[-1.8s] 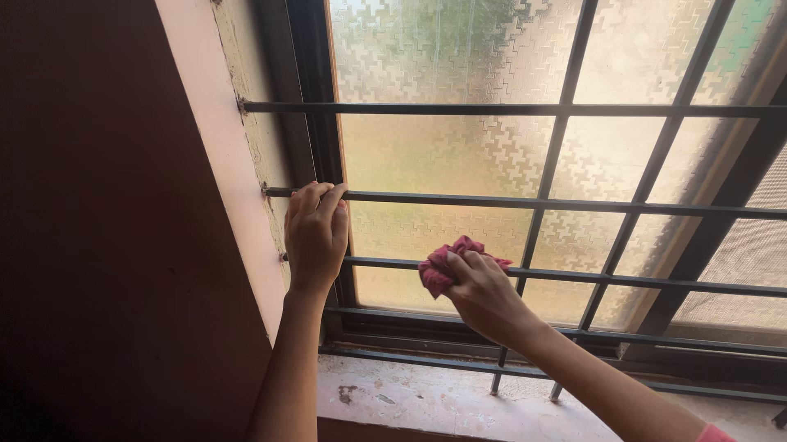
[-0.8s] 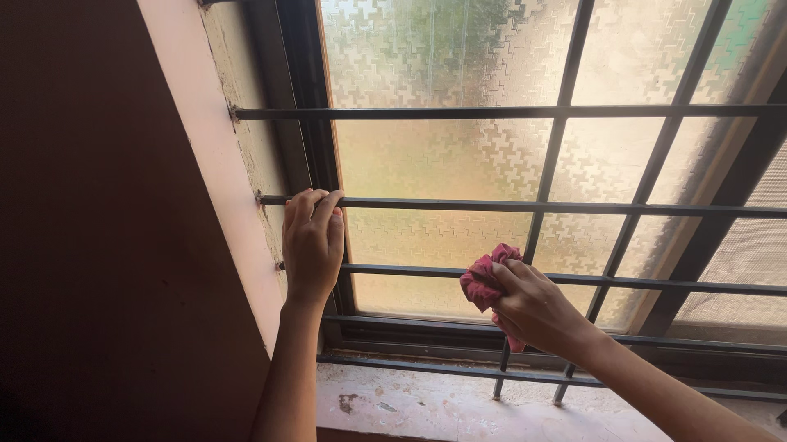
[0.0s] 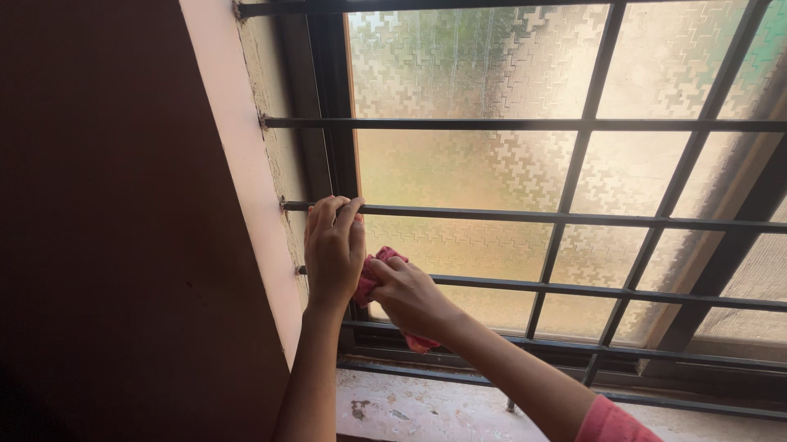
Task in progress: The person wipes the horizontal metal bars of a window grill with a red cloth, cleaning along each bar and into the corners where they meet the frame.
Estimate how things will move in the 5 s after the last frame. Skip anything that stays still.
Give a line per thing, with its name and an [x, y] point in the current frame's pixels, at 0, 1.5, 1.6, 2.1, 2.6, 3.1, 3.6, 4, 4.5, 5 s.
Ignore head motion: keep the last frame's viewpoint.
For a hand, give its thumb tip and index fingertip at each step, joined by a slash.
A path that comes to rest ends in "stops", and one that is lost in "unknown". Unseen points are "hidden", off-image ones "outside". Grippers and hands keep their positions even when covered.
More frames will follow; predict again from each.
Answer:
red cloth: [379, 273] [457, 283] [485, 284] [395, 276] [380, 262] [487, 287] [573, 290] [562, 296] [570, 286] [578, 287]
left hand: [356, 217]/[358, 201] [360, 214]/[362, 202] [360, 215]/[362, 202] [359, 214]/[361, 202] [358, 214]/[358, 202] [393, 203]/[380, 201] [496, 213]/[483, 216] stops
right hand: [385, 300]/[371, 300] [466, 305]/[450, 296] [498, 312]/[484, 298] [403, 298]/[393, 296] [365, 301]/[358, 299] [493, 315]/[473, 301] [569, 318]/[567, 289] [548, 314]/[552, 303] [557, 317]/[554, 309] [569, 314]/[567, 307]

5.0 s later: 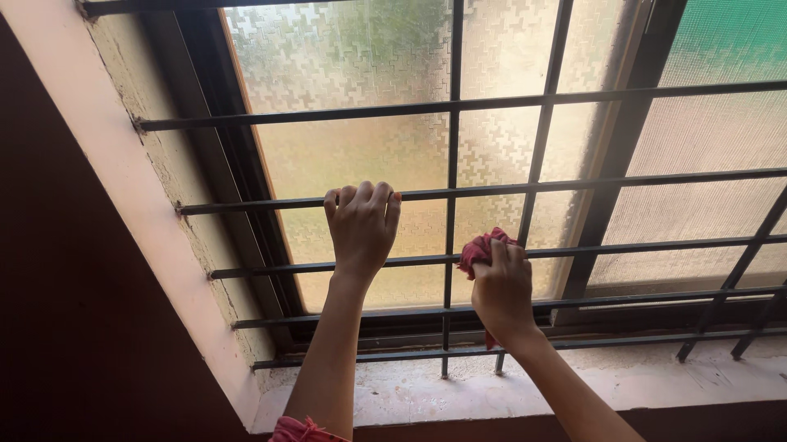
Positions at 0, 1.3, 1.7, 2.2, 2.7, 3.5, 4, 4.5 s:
red cloth: [484, 252] [485, 254] [479, 253] [501, 250] [511, 257] [504, 287] [484, 262] [506, 295]
right hand: [479, 277]/[477, 271] [484, 279]/[477, 266] [470, 278]/[469, 270] [496, 273]/[496, 263] [513, 280]/[506, 265] [466, 283]/[469, 274] [485, 276]/[484, 257] [473, 281]/[480, 266]

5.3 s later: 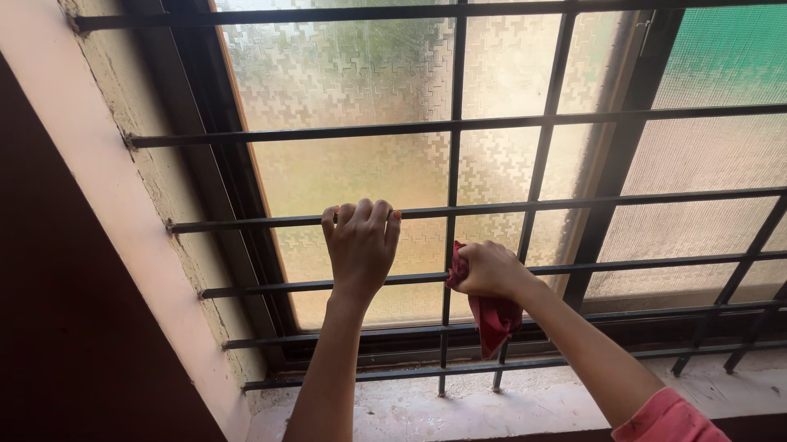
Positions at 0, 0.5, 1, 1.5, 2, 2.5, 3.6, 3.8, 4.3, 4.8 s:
red cloth: [491, 309] [487, 277] [514, 303] [483, 277] [502, 262] [525, 273] [524, 272] [526, 275] [526, 275] [536, 270]
left hand: [396, 213]/[386, 221] [397, 211]/[384, 221] [399, 212]/[388, 221] [398, 213]/[385, 220] [395, 213]/[384, 222] [394, 212]/[384, 222] [398, 208]/[388, 209] [401, 208]/[391, 207] [399, 212]/[389, 189] [440, 262]/[425, 261]
right hand: [456, 288]/[470, 278] [482, 279]/[485, 276] [475, 292]/[490, 280] [490, 293]/[480, 279] [507, 227]/[524, 235] [499, 233]/[509, 245] [509, 239]/[531, 234] [511, 238]/[527, 235] [512, 245]/[530, 237] [533, 270]/[540, 269]

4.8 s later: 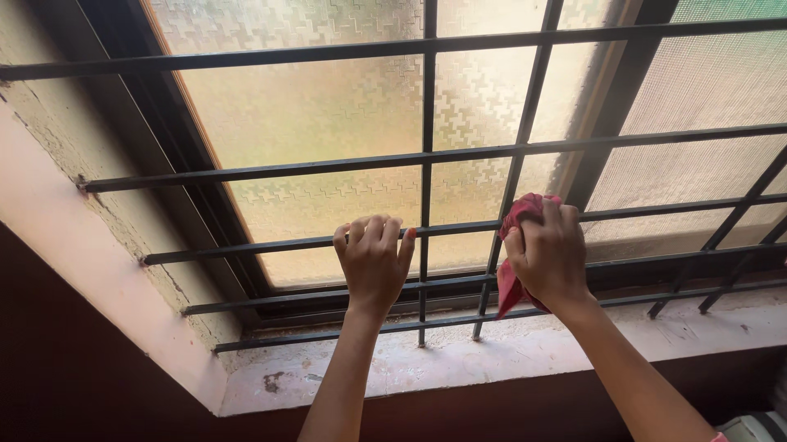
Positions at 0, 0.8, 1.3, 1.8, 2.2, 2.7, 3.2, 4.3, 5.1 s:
red cloth: [519, 233] [532, 230] [624, 229] [551, 236] [644, 231] [567, 240] [645, 229] [709, 232] [549, 235]
left hand: [413, 229]/[397, 228] [408, 227]/[392, 240] [407, 227]/[391, 240] [409, 227]/[391, 240] [406, 226]/[391, 241] [404, 228]/[389, 243] [401, 228]/[387, 245] stops
right hand: [516, 233]/[524, 232] [538, 235]/[546, 237] [632, 210]/[635, 222] [560, 225]/[571, 234] [650, 204]/[654, 215] [578, 222]/[584, 226] [656, 202]/[659, 215] [727, 206]/[727, 215] [554, 243]/[566, 247]

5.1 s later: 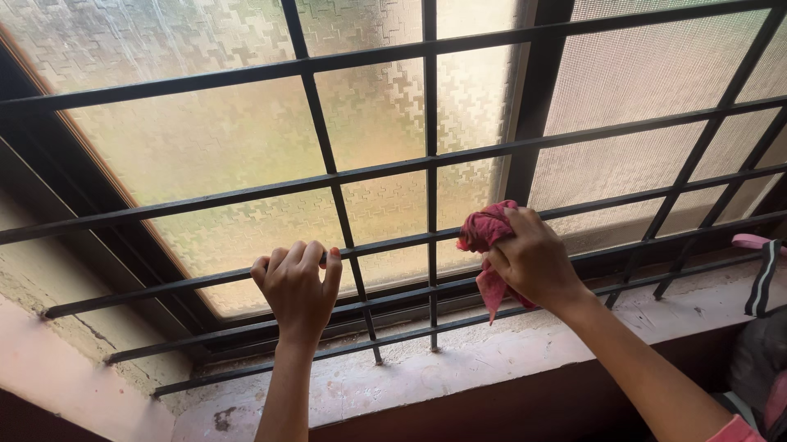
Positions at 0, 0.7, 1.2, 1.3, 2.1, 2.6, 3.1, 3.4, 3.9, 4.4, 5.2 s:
red cloth: [488, 239] [584, 228] [438, 258] [423, 254] [463, 248] [425, 238] [453, 248] [425, 238] [432, 244] [449, 243] [514, 217]
right hand: [494, 248]/[506, 251] [591, 205]/[593, 214] [447, 220]/[447, 228] [442, 214]/[439, 223] [416, 201]/[429, 209] [413, 206]/[435, 204] [413, 193]/[429, 206] [412, 205]/[435, 200] [426, 203]/[440, 193] [419, 196]/[437, 201] [496, 235]/[514, 228]

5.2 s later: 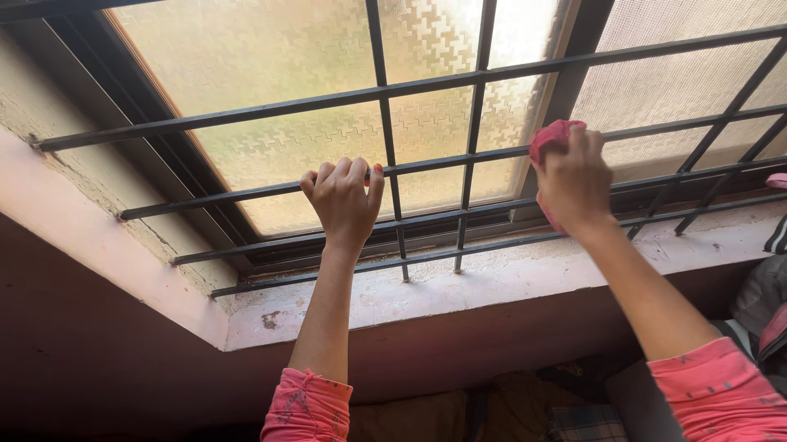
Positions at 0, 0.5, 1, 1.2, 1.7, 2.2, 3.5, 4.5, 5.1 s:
red cloth: [551, 147] [519, 157] [692, 150] [686, 149] [513, 145] [601, 155] [557, 166] [489, 160] [433, 165]
left hand: [376, 165]/[366, 184] [374, 168]/[363, 185] [374, 164]/[362, 184] [373, 166]/[363, 185] [372, 164]/[362, 182] [374, 166]/[362, 184] [380, 170]/[368, 187] [377, 170]/[367, 189] [356, 179]/[356, 176]
right hand: [531, 165]/[549, 159] [508, 173]/[522, 158] [672, 143]/[698, 140] [675, 144]/[691, 137] [506, 166]/[510, 162] [581, 162]/[601, 143] [543, 175]/[559, 159] [462, 182]/[473, 155] [413, 190]/[415, 167]

